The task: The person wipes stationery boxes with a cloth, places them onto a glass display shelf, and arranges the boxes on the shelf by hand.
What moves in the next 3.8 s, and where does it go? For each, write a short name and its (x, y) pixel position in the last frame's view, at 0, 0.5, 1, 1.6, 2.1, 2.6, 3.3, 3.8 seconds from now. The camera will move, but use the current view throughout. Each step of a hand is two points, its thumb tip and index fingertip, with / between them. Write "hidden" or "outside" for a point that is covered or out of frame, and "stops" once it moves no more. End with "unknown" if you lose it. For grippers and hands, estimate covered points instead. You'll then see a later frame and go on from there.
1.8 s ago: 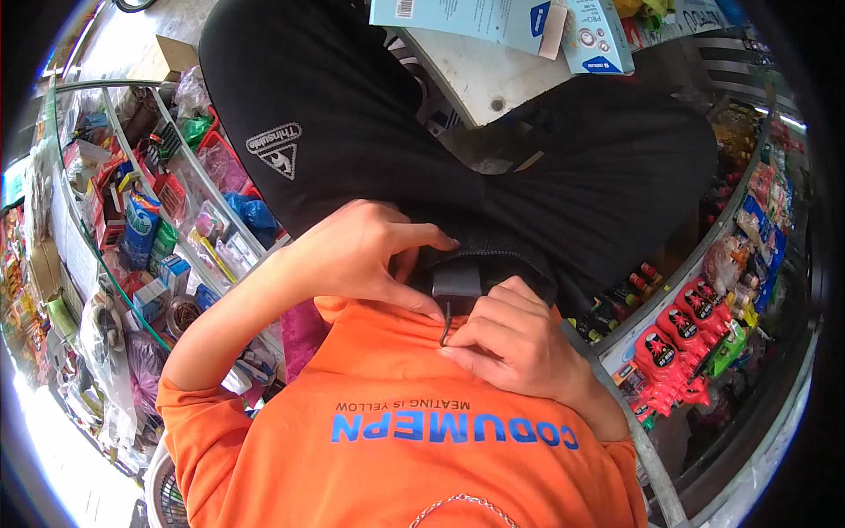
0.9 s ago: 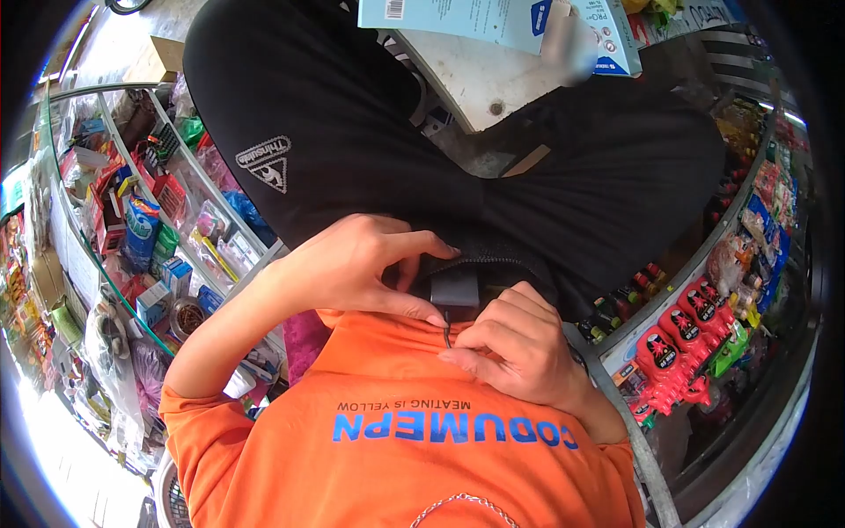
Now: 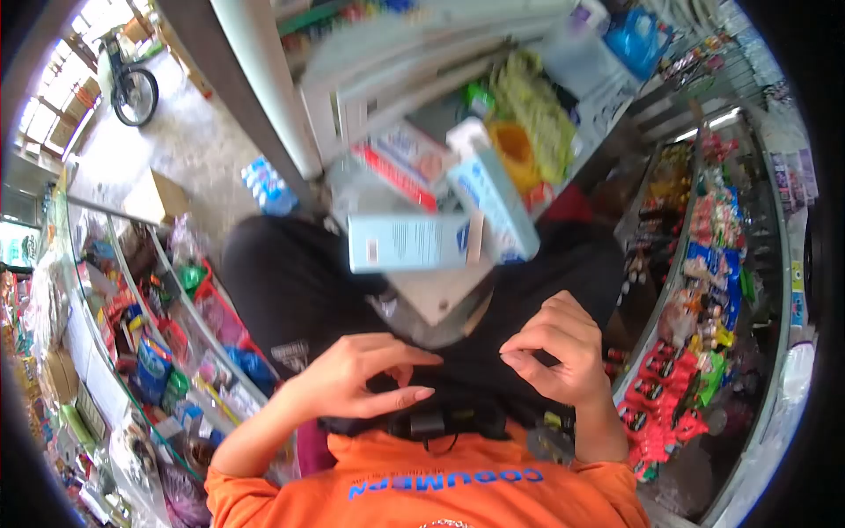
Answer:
green cloth: (535, 112) (535, 112) (582, 98) (591, 109) (578, 107) (551, 150) (546, 154) (551, 165)
light blue Thien Long pen box: (412, 243) (412, 243) (441, 248) (422, 257) (443, 180) (458, 175) (467, 185) (473, 192)
left hand: (423, 395)/(435, 364) (473, 159)/(482, 132) (470, 253)/(485, 163) (442, 262)/(465, 191) (475, 208)/(458, 106) (487, 194)/(473, 100) (477, 202)/(471, 112) (490, 208)/(480, 120)
right hand: (503, 354)/(520, 352) (531, 112)/(552, 94) (635, 83)/(617, 70) (652, 104)/(630, 84) (624, 94)/(625, 67) (528, 160)/(517, 114) (527, 173)/(512, 133) (534, 182)/(520, 148)

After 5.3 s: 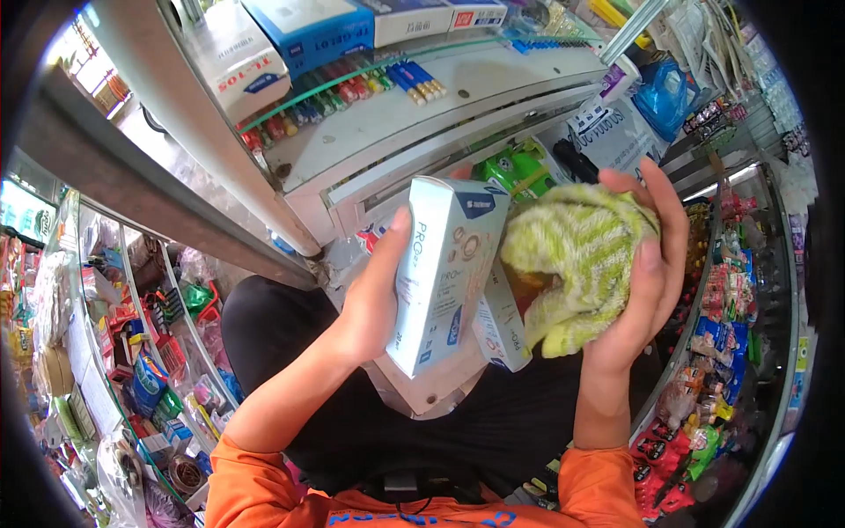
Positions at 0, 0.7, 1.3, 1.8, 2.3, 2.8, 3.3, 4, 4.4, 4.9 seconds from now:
green cloth: (581, 257) (550, 216) (452, 233) (446, 368) (504, 231) (522, 247) (594, 211) (506, 297) (555, 219) (576, 196)
light blue Thien Long pen box: (442, 275) (474, 243) (425, 304) (461, 222) (440, 286) (460, 269) (475, 256) (452, 324) (472, 274) (492, 266)
left hand: (406, 205)/(460, 178) (449, 166)/(525, 170) (420, 195)/(487, 189) (423, 168)/(500, 181) (422, 176)/(505, 183) (425, 184)/(507, 193) (435, 182)/(507, 191) (437, 193)/(488, 205) (473, 201)/(513, 207) (462, 200)/(513, 205)
right hand: (635, 240)/(633, 161) (543, 238)/(569, 162) (417, 338)/(414, 255) (426, 477)/(402, 478) (538, 274)/(577, 172) (488, 275)/(505, 218) (611, 197)/(612, 161) (471, 348)/(492, 304) (551, 246)/(569, 195) (572, 223)/(597, 166)

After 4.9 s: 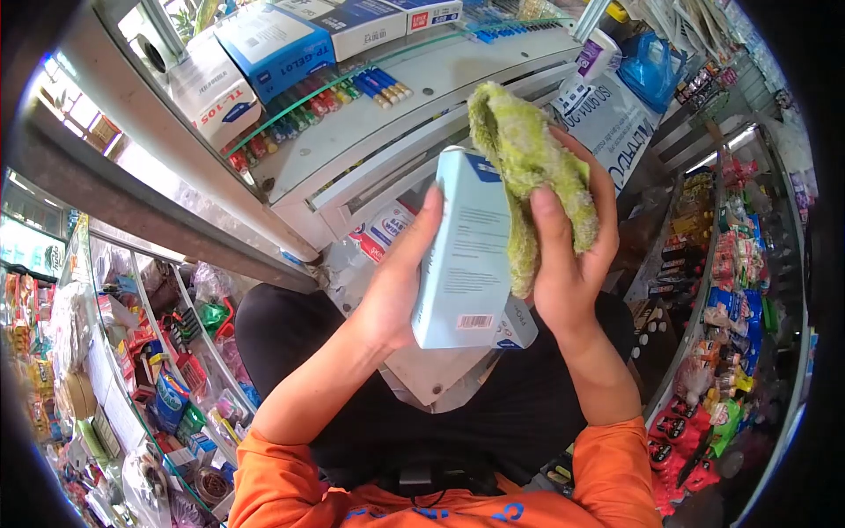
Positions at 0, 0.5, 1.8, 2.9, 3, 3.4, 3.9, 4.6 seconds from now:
green cloth: (531, 172) (575, 178) (511, 191) (518, 198) (517, 197) (520, 198) (527, 201) (526, 202)
light blue Thien Long pen box: (467, 251) (468, 267) (435, 244) (446, 240) (445, 239) (435, 240) stops
left hand: (428, 191)/(485, 190) (424, 185)/(446, 165) (391, 200)/(372, 150) (411, 207)/(392, 157) (407, 203)/(391, 152) (378, 189)/(381, 147) (382, 204)/(380, 151) (379, 204)/(370, 149)
right hand: (530, 198)/(548, 139) (612, 196)/(587, 148) (472, 227)/(504, 155) (472, 223)/(506, 162) (474, 225)/(501, 163) (480, 236)/(505, 162) (471, 243)/(506, 167) (466, 241)/(504, 170)

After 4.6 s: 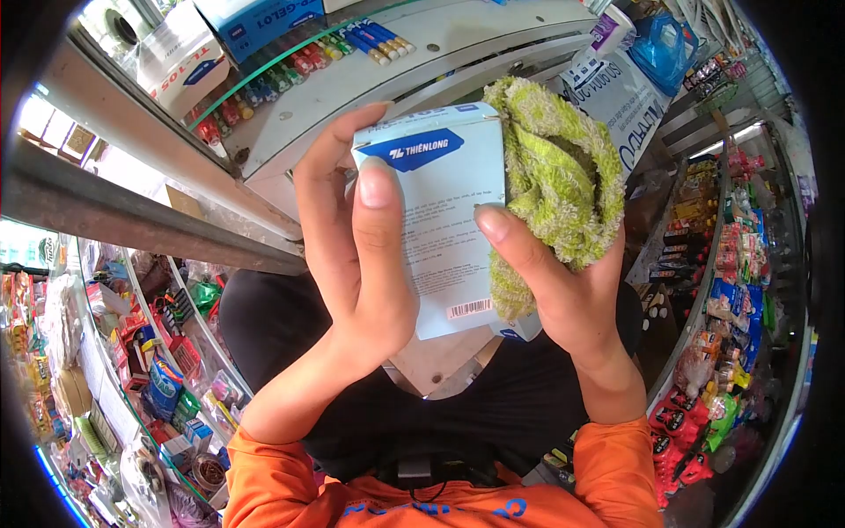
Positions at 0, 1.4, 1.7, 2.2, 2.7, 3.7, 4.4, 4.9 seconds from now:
green cloth: (557, 178) (559, 179) (551, 174) (529, 193) (526, 242) (541, 203) (545, 213) (531, 225)
left hand: (372, 175)/(363, 106) (370, 194)/(368, 116) (357, 174)/(363, 107) (380, 170)/(363, 106) (354, 161)/(368, 103) (354, 187)/(365, 121) (352, 201)/(360, 131) (340, 196)/(350, 126)
right hand: (483, 224)/(529, 138) (481, 226)/(530, 138) (483, 233)/(524, 143) (505, 222)/(506, 173) (518, 249)/(533, 196) (509, 227)/(505, 128) (502, 230)/(507, 136) (472, 260)/(483, 146)

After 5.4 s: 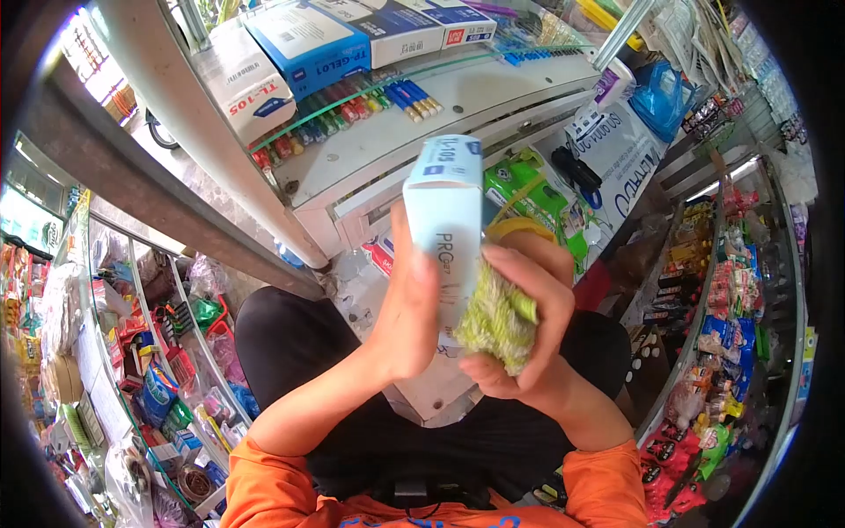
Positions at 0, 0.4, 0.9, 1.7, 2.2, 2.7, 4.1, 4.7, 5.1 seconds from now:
green cloth: (499, 317) (486, 240) (514, 223) (529, 187) stops
light blue Thien Long pen box: (446, 231) (414, 214) (413, 229) (494, 15) stops
white Trendee pen box: hidden hidden outside outside outside outside (488, 150) (528, 203) (484, 248)
left hand: (440, 258)/(453, 205) (368, 212)/(467, 191) (320, 195)/(418, 162) (444, 204)/(461, 159) (456, 226)/(477, 163) (461, 235)/(487, 184) (397, 216)/(490, 204) (475, 276)/(420, 165) (462, 284)/(434, 212)
right hand: (452, 346)/(505, 245) (439, 330)/(466, 241) (501, 239)/(523, 150) (528, 1)/(524, 10) outside outside (505, 226)/(578, 71) (498, 271)/(608, 169) (482, 286)/(536, 209)

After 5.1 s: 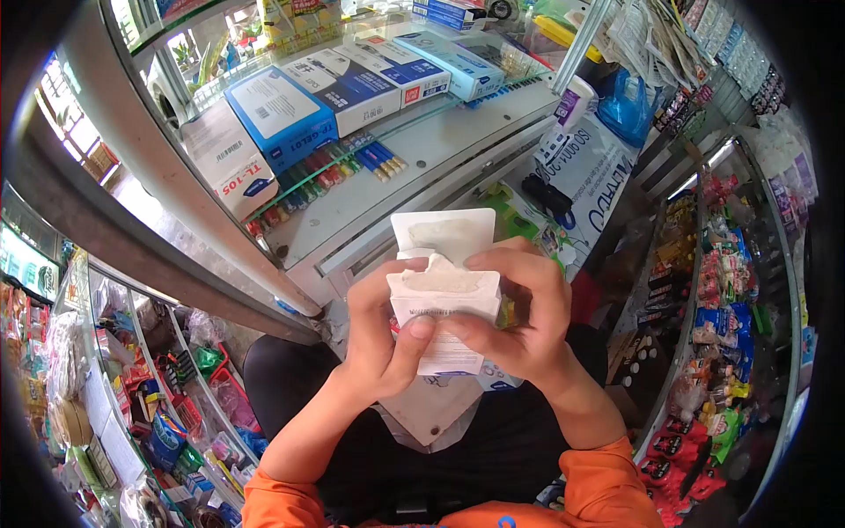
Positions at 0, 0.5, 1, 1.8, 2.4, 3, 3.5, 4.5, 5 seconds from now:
green cloth: (474, 241) (474, 241) (474, 241) (474, 241) (423, 332) (438, 281) (442, 276) (531, 246) (451, 256)
white Trendee pen box: (445, 293) (447, 296) (435, 313) (411, 321) (412, 300) (418, 361) (428, 370) (417, 327) (432, 341)
left hand: (430, 325)/(399, 268) (447, 329)/(413, 279) (429, 313)/(395, 259) (380, 256)/(370, 248) (370, 250)/(375, 243) (401, 303)/(412, 261) (395, 284)/(415, 260) (346, 245)/(389, 222) (378, 265)/(389, 250)
right hand: (442, 326)/(480, 260) (486, 260)/(483, 226) (451, 308)/(454, 272) (500, 339)/(531, 292) (434, 366)/(421, 331) (441, 301)/(440, 233) (424, 328)/(414, 256) (585, 225)/(531, 201) (455, 298)/(449, 212)

